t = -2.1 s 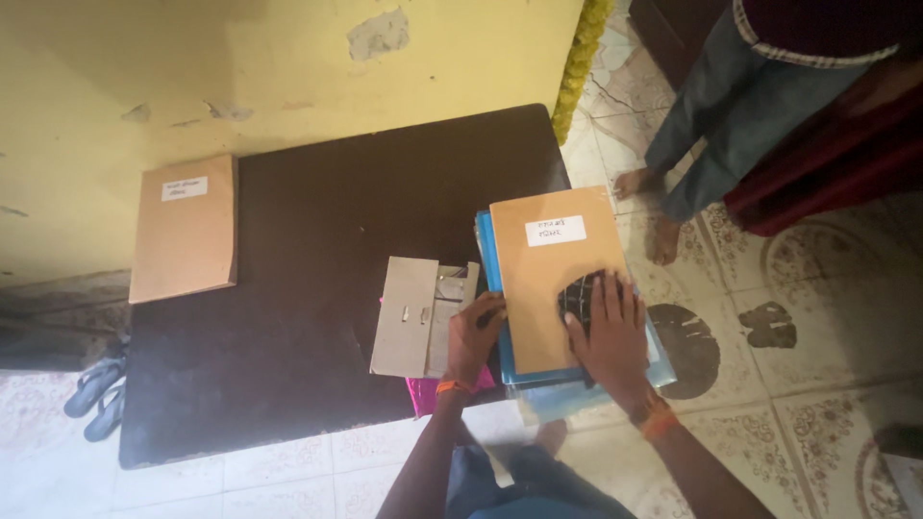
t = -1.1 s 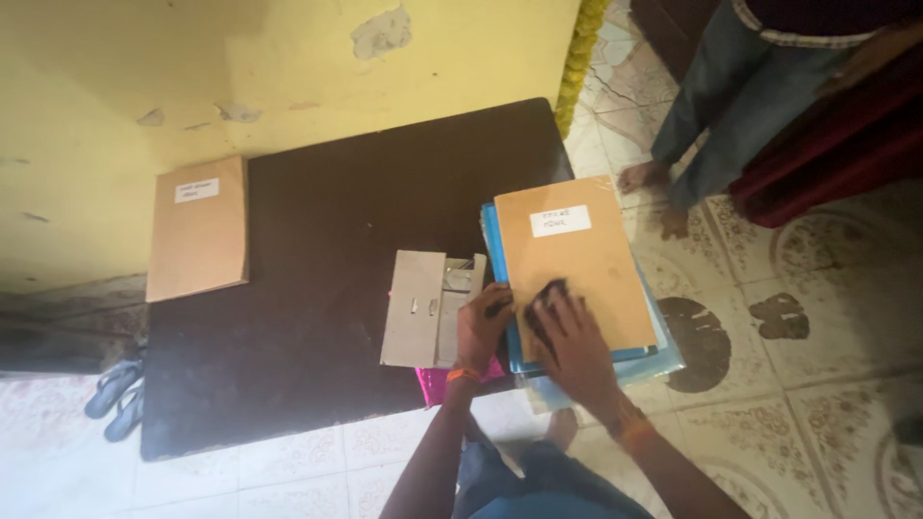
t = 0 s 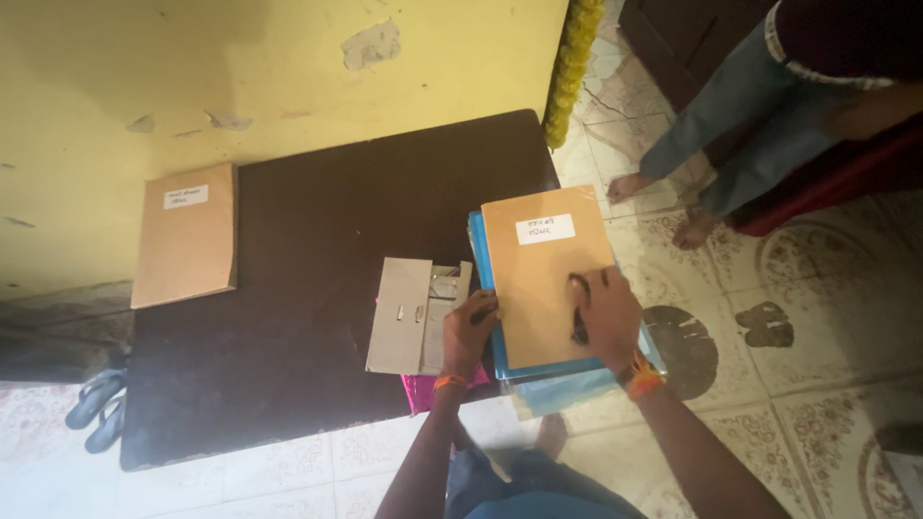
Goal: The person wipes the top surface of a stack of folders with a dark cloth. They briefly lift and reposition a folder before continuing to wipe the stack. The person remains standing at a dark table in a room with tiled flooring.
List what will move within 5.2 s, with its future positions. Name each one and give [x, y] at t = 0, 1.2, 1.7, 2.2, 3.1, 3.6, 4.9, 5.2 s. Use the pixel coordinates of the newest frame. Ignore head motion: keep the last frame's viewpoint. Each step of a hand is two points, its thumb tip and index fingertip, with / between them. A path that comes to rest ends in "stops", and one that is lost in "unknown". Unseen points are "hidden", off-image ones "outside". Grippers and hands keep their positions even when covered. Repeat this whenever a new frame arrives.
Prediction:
dark checked cloth: [583, 307] [547, 323] [524, 323] [555, 272] [511, 288] [489, 223] [489, 238] [485, 234]
right hand: [577, 288]/[584, 278] [552, 352]/[536, 323] [532, 355]/[510, 323] [550, 294]/[542, 262] [509, 306]/[500, 281] [490, 236]/[481, 209] [490, 267]/[486, 232] [486, 258]/[479, 228]

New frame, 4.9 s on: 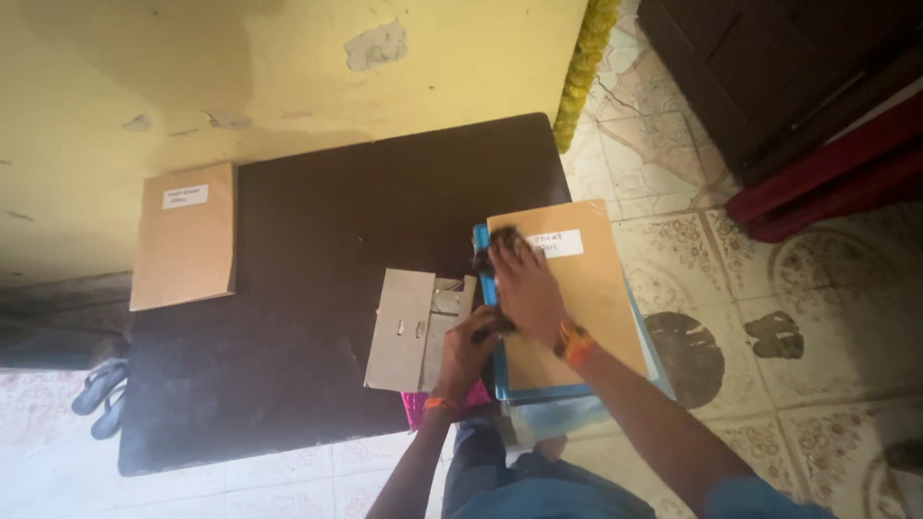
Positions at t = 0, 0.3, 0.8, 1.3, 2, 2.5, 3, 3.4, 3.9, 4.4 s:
dark checked cloth: [500, 252] [497, 248] [509, 284] [540, 226] [498, 309] [503, 273] [563, 318] [524, 341] [564, 281] [572, 284]
right hand: [501, 282]/[498, 246] [496, 273]/[491, 242] [514, 322]/[504, 280] [540, 234]/[547, 201] [509, 348]/[498, 309] [507, 299]/[505, 263] [565, 347]/[562, 313] [546, 372]/[527, 346] [554, 313]/[554, 278] [582, 311]/[565, 291]

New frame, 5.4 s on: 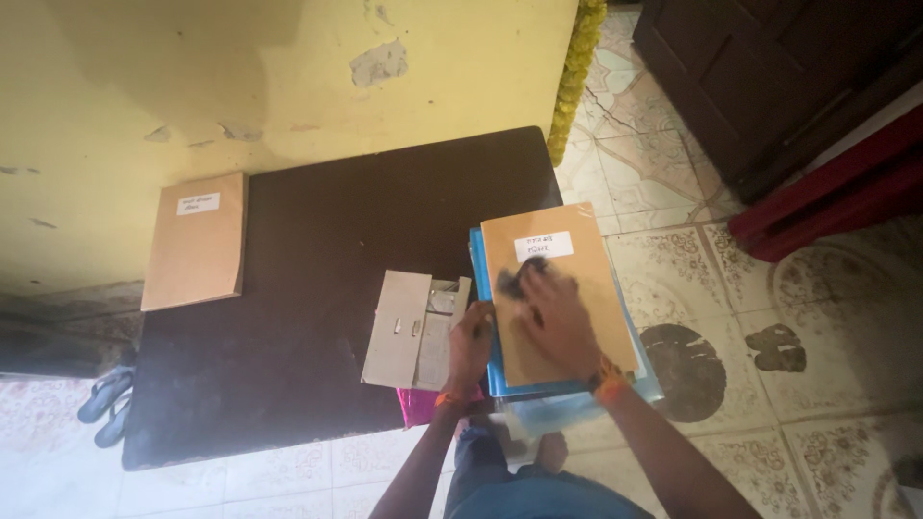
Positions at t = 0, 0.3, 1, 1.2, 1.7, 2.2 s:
dark checked cloth: [524, 278] [555, 326] [550, 324] [620, 294] [629, 294] [514, 345]
tan folder with white label: [555, 293] [553, 290] [570, 280] [586, 249] [547, 286] [543, 281]
left hand: [487, 323]/[492, 306] [477, 298]/[488, 301] [500, 293]/[516, 296] [497, 299]/[506, 299] [498, 310]/[499, 299] [500, 326]/[498, 298]
right hand: [525, 314]/[528, 281] [559, 338]/[560, 321] [537, 318]/[542, 285] [605, 292]/[607, 257] [614, 288]/[617, 281] [523, 364]/[516, 330]

